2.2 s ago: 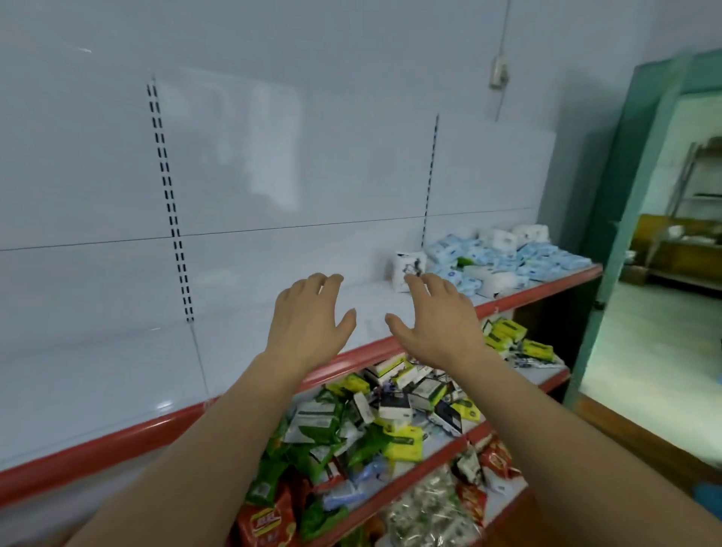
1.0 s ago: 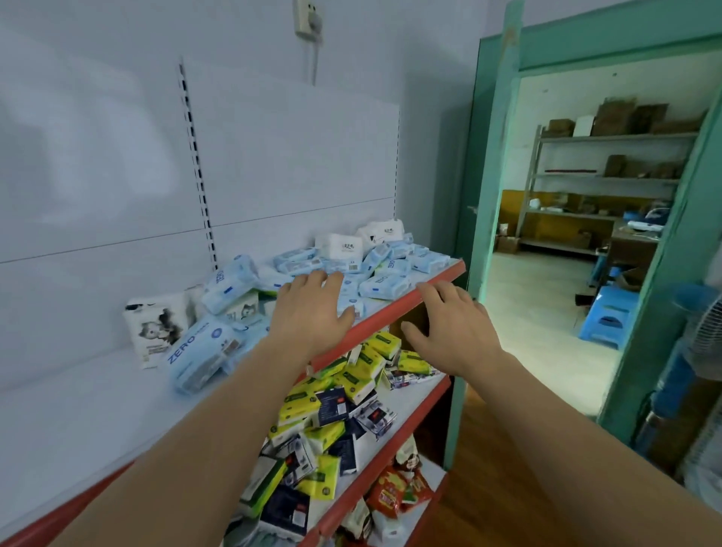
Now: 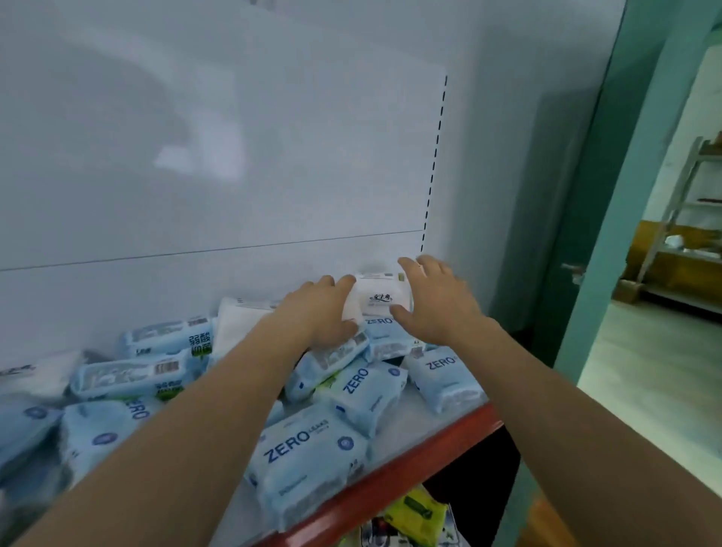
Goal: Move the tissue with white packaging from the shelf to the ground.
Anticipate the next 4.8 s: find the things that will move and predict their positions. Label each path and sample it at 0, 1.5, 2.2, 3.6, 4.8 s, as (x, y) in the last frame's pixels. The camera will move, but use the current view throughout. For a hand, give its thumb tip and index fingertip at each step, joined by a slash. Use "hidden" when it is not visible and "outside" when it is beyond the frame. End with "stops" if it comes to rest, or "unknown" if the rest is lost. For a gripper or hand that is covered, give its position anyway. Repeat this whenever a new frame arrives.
white tissue pack: (379, 295) outside hidden hidden hidden
right hand: (392, 303)/(403, 256) outside unknown

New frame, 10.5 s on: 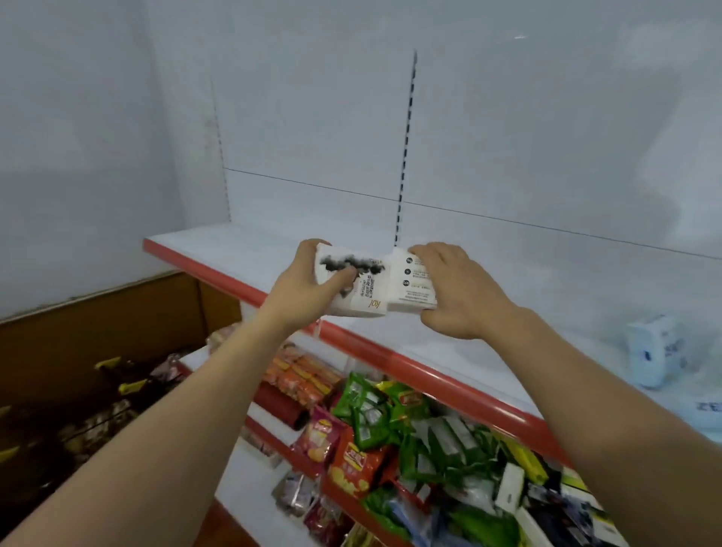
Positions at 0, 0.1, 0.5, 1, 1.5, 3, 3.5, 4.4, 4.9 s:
white tissue pack with black drawing: (352, 281) (286, 287) (19, 324) outside outside outside outside hidden hidden
white tissue pack: (411, 280) (344, 283) (108, 307) outside outside outside outside hidden hidden
left hand: (350, 267)/(331, 246) (283, 272)/(263, 252) (16, 310)/outside outside outside outside outside (13, 271)/(12, 259) (199, 252)/(209, 236)
right hand: (426, 311)/(412, 248) (353, 310)/(344, 246) (126, 332)/(100, 272) (14, 379)/outside outside outside outside (27, 278)/(60, 258) (220, 268)/(254, 246)

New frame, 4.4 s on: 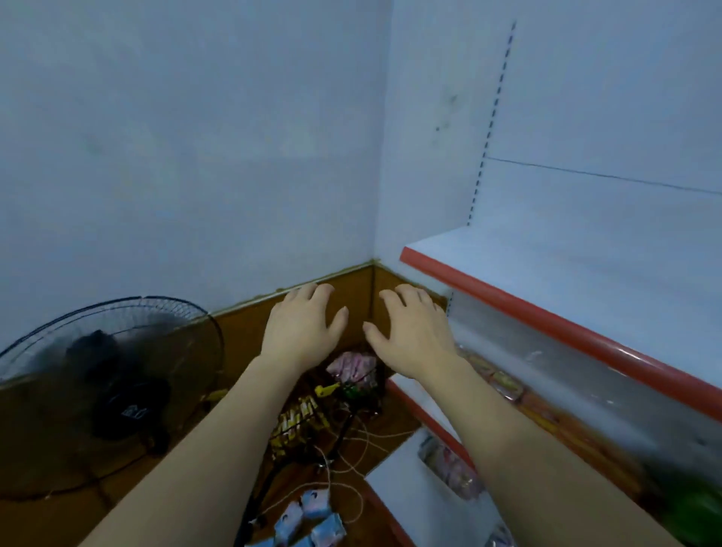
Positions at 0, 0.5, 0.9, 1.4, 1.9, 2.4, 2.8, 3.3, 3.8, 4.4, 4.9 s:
left hand: (346, 305)/(331, 285) outside/(692, 298) outside unknown
right hand: (367, 319)/(383, 288) outside unknown

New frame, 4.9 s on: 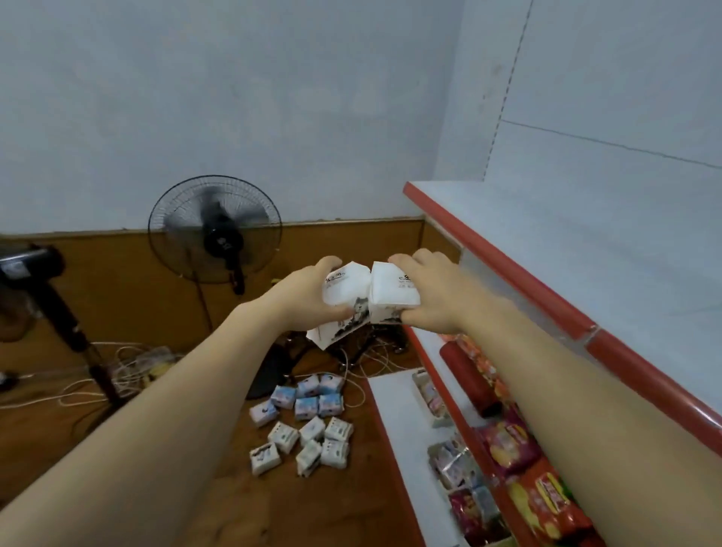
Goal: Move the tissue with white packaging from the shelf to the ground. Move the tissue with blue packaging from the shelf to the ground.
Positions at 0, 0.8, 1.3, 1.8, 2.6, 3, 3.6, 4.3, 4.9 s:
white tissue pack with black drawing: (342, 300) (240, 317) (223, 395) (236, 450) (227, 412) (227, 412) hidden hidden hidden
white tissue pack with black drawing: (391, 292) (270, 314) (246, 375) (241, 427) (248, 428) (248, 428) (248, 428) hidden hidden
left hand: (357, 309)/(341, 259) (246, 327)/(231, 313) (227, 410)/(212, 403) (236, 468)/(232, 452) (233, 411)/(225, 408) (231, 330)/(225, 321) (254, 225)/(245, 213) (367, 157)/(366, 144) (638, 220)/(658, 191)
right hand: (398, 315)/(388, 257) (273, 322)/(276, 297) (248, 380)/(250, 361) (248, 431)/(243, 414) (241, 399)/(248, 391) (240, 320)/(246, 305) (265, 226)/(273, 212) (380, 160)/(403, 144) (698, 273)/outside

